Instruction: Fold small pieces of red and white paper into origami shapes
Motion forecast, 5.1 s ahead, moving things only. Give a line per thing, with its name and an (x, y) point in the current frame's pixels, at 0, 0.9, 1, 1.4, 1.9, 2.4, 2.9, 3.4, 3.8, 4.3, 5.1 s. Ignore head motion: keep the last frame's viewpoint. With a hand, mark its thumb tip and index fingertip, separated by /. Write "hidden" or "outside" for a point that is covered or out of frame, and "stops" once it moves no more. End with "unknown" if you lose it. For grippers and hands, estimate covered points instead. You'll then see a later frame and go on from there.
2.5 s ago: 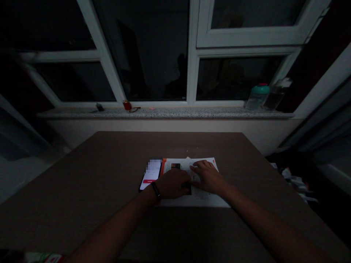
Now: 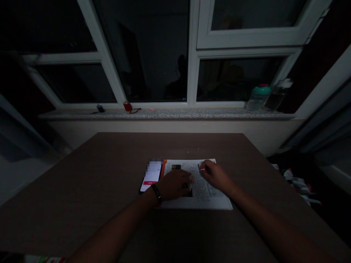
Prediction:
left hand: (189, 191)/(193, 183) (188, 192)/(194, 182) (188, 192)/(194, 182) (188, 192)/(194, 182) (191, 193)/(196, 180) (191, 194)/(195, 181) (191, 194)/(195, 182) (191, 191)/(196, 178) (191, 192)/(196, 179) (191, 191)/(195, 176) (191, 196)/(196, 181)
right hand: (203, 171)/(202, 171) (196, 174)/(195, 176) (196, 172)/(195, 175) (198, 168)/(198, 171) (202, 170)/(199, 169) (198, 178)/(194, 178) (202, 172)/(198, 170) (200, 172)/(198, 172) (200, 172)/(196, 172) (201, 175)/(196, 178) (197, 172)/(199, 171)

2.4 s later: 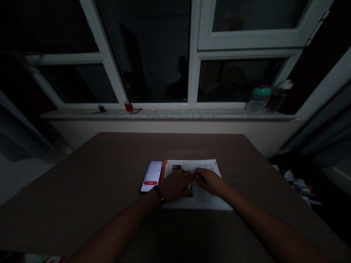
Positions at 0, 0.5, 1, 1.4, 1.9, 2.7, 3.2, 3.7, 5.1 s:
right hand: (199, 178)/(194, 178) (202, 172)/(199, 170) (200, 172)/(198, 173) (201, 172)/(196, 173) (201, 176)/(196, 178) (198, 172)/(199, 171) (197, 180)/(201, 178) (196, 184)/(200, 182) (199, 177)/(201, 176)

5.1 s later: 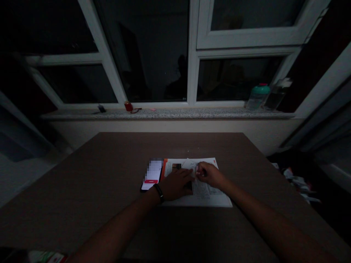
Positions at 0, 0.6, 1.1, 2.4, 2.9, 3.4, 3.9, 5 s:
right hand: (199, 175)/(201, 174) (199, 170)/(201, 170) (200, 182)/(202, 181) (201, 170)/(203, 172) (199, 178)/(200, 180) (200, 173)/(201, 175) (199, 174)/(200, 176) (201, 167)/(201, 169)

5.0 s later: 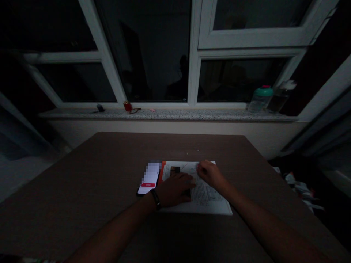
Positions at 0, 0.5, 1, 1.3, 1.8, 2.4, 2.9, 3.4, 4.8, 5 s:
small red and white folded paper: (192, 172) (192, 171) (191, 170) (191, 170) (191, 170) (191, 170) (192, 172) (193, 174) (190, 178) (191, 180)
left hand: (190, 201)/(196, 187) (189, 201)/(196, 186) (190, 198)/(196, 180) (190, 197)/(194, 181) (191, 198)/(194, 181) (190, 198)/(194, 184) (190, 195)/(196, 182) (187, 186)/(188, 176) stops
right hand: (201, 170)/(201, 173) (200, 170)/(201, 173) (198, 179)/(198, 181) (197, 187)/(201, 187) (198, 184)/(203, 185) (197, 187)/(202, 187) (202, 176)/(203, 176) (206, 174)/(203, 172) (195, 183)/(191, 179) (194, 180)/(193, 181)

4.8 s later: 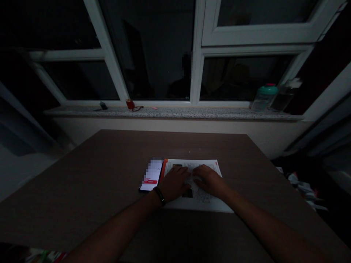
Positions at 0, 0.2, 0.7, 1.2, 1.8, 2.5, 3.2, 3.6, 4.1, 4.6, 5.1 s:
left hand: (189, 186)/(192, 175) (189, 186)/(191, 176) (189, 186)/(192, 174) (188, 187)/(193, 174) (185, 186)/(192, 179) (187, 187)/(195, 180) (187, 186)/(193, 182) (187, 186)/(194, 181) (188, 186)/(194, 181) (190, 183)/(193, 177) (187, 178)/(192, 174)
right hand: (197, 181)/(192, 177) (196, 178)/(195, 179) (196, 180)/(193, 182) (195, 182)/(194, 184) (197, 177)/(191, 173) (195, 177)/(192, 171) (196, 177)/(192, 171) (197, 177)/(192, 173) (197, 174)/(192, 166) (196, 180)/(193, 173) (197, 179)/(193, 173)

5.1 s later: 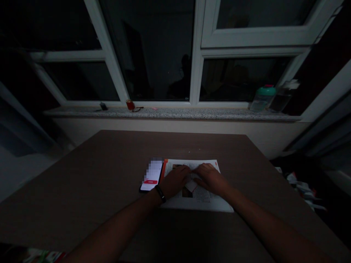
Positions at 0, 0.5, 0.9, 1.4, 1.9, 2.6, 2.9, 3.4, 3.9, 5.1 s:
left hand: (187, 178)/(192, 174) (182, 177)/(190, 176) (187, 178)/(187, 175) (186, 179)/(190, 176) (186, 180)/(190, 175) (191, 190)/(192, 174) (190, 188)/(192, 174) (191, 184)/(190, 174) (191, 182)/(190, 174) (186, 174)/(190, 166)
right hand: (197, 179)/(192, 173) (203, 176)/(194, 171) (202, 176)/(196, 172) (200, 178)/(192, 176) (200, 180)/(192, 177) (196, 186)/(192, 175) (196, 185)/(192, 175) (195, 182)/(192, 170) (196, 185)/(193, 167) (197, 176)/(194, 170)

